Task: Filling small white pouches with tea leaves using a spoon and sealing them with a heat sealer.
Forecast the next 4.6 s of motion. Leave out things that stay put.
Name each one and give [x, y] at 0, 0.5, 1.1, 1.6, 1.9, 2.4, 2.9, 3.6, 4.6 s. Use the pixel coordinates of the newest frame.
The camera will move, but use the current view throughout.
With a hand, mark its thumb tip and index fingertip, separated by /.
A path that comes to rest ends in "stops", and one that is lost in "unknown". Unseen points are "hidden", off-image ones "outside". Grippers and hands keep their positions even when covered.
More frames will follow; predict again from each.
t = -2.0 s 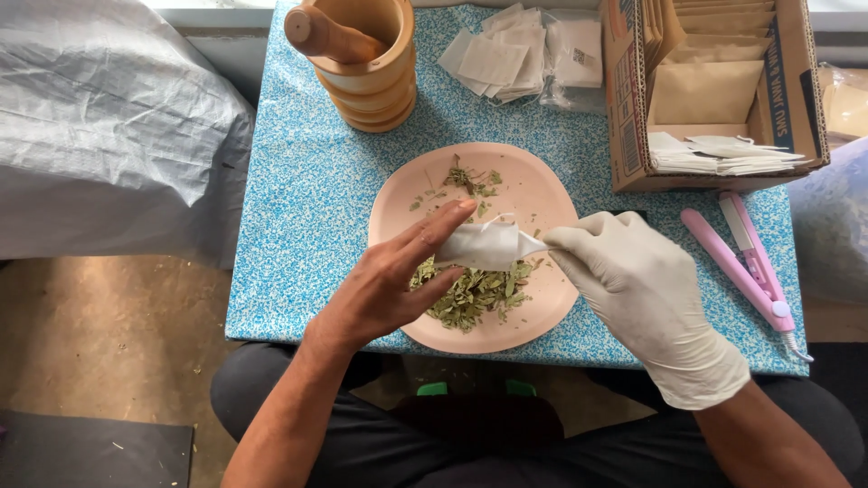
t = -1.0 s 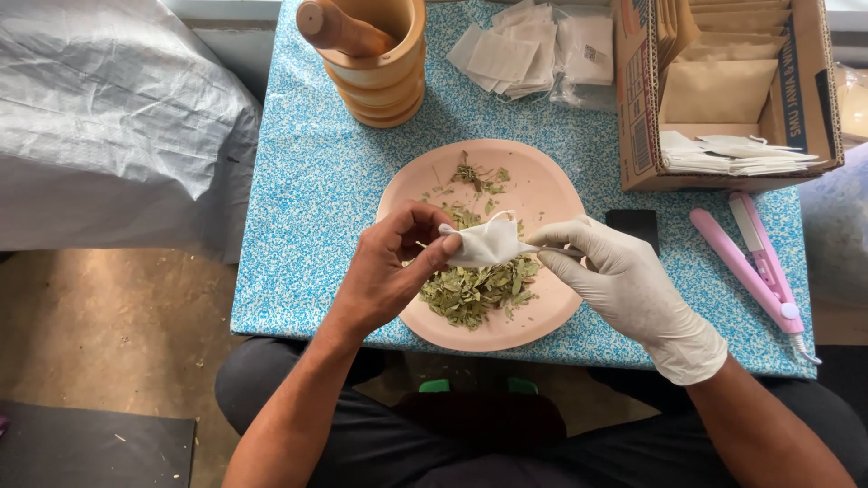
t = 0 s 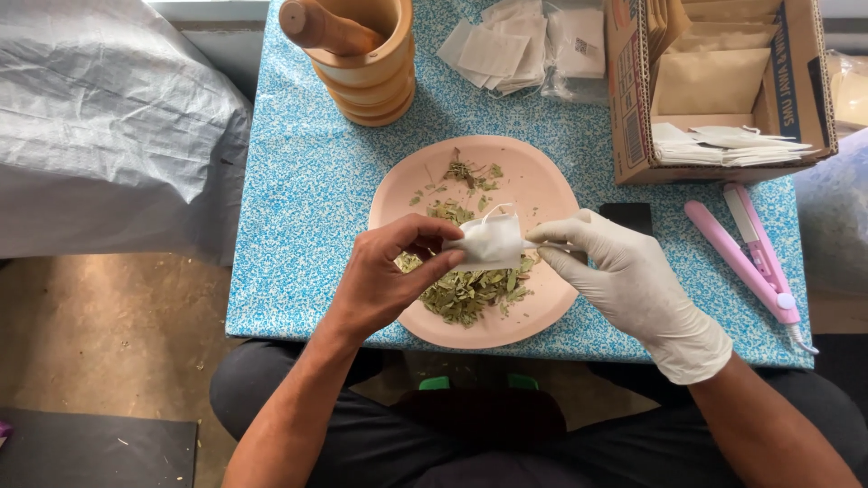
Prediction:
small white tea pouch: [484, 243] [471, 247] [451, 229] [428, 215] [456, 230] [534, 285] [595, 238] [627, 226] [627, 226]
white plastic spoon: [534, 245] [528, 249] [556, 237] [554, 240] [533, 255] [545, 266] stops
left hand: [460, 256]/[460, 230] [459, 255]/[460, 232] [436, 247]/[424, 238] [408, 228]/[421, 180] [431, 249]/[440, 198] [518, 299]/[524, 249] [511, 267]/[503, 200] [390, 210]/[368, 155] [291, 183]/[281, 152]
right hand: [544, 246]/[527, 234] [540, 250]/[520, 240] [572, 250]/[560, 231] [580, 254]/[565, 234] [547, 269]/[544, 254] [579, 305]/[586, 243] [634, 256]/[615, 232] [723, 227]/[693, 223] [699, 209]/[737, 254]

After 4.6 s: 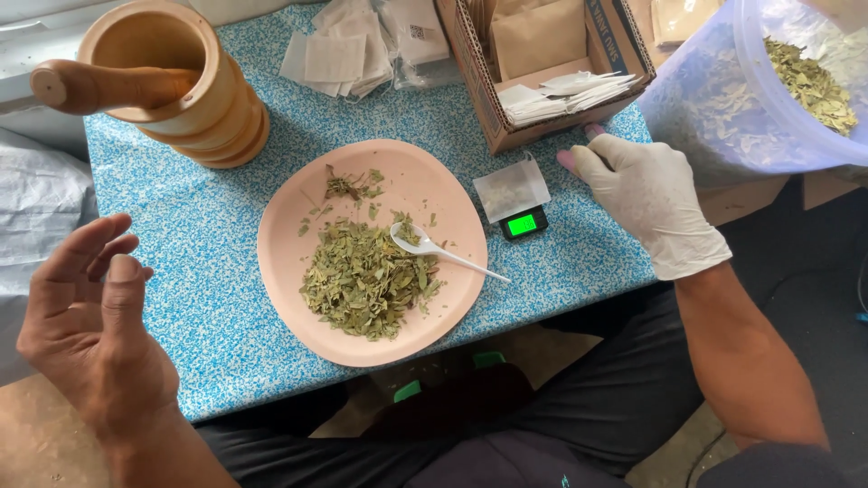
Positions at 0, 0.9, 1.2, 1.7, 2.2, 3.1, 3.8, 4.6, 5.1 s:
small white tea pouch: [511, 190] [511, 190] [511, 190] [511, 190] [518, 185] [518, 185] [518, 185] [518, 182] [533, 185]
left hand: [127, 257]/[104, 227] [130, 247]/[112, 221] [123, 251]/[107, 224] [131, 250]/[117, 221] [129, 250]/[113, 224] [131, 249]/[116, 222] [136, 250]/[122, 222] [135, 252]/[120, 222] [129, 252]/[115, 222]
right hand: [566, 154]/[609, 185] [549, 171]/[553, 170] [557, 164]/[561, 181] [539, 174]/[566, 195] [556, 166]/[560, 174] [576, 159]/[573, 194] [563, 167]/[557, 183] [553, 179]/[552, 179] [566, 162]/[553, 157]

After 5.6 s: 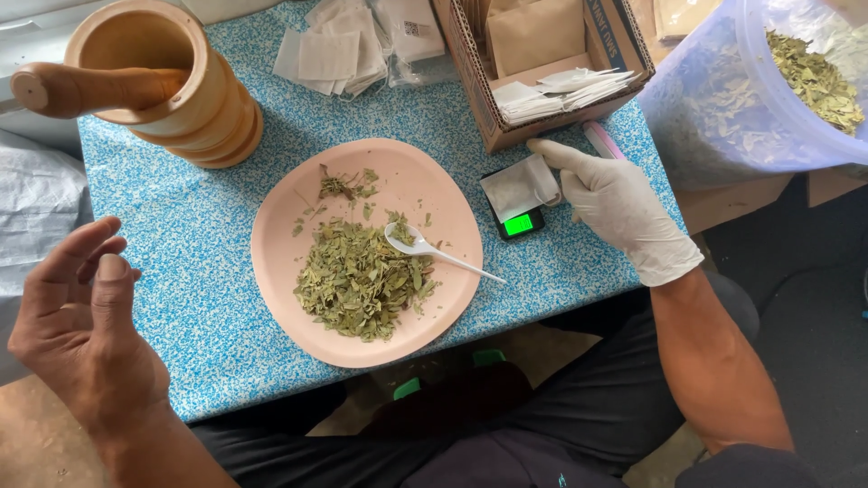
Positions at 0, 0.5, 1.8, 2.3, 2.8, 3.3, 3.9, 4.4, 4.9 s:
small white tea pouch: [521, 187] [520, 187] [520, 187] [520, 187] [520, 187] [520, 187] [518, 190] [564, 116] [551, 28]
left hand: [115, 257]/[100, 228] [120, 252]/[109, 227] [103, 258]/[83, 232] [107, 255]/[91, 232] [107, 257]/[86, 229] [122, 255]/[103, 227] [102, 271]/[85, 242] [100, 268]/[81, 242] [125, 256]/[113, 235]
right hand: [571, 175]/[535, 145] [569, 161]/[565, 139] [575, 168]/[572, 207] [571, 172]/[592, 217] [564, 167]/[552, 163] [548, 166]/[560, 167] [528, 164]/[554, 196] [608, 88]/[597, 83] outside

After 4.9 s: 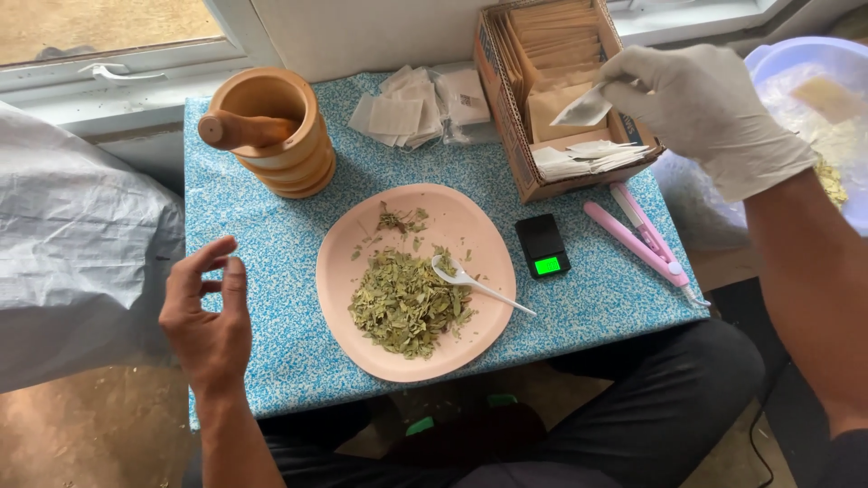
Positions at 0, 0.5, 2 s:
small white tea pouch: [583, 108] [563, 127] [487, 246]
left hand: [235, 259]/[228, 241] [270, 261]/[271, 245] [479, 294]/[446, 260]
right hand: [614, 89]/[609, 84] [579, 114]/[578, 116] [512, 224]/[489, 145]

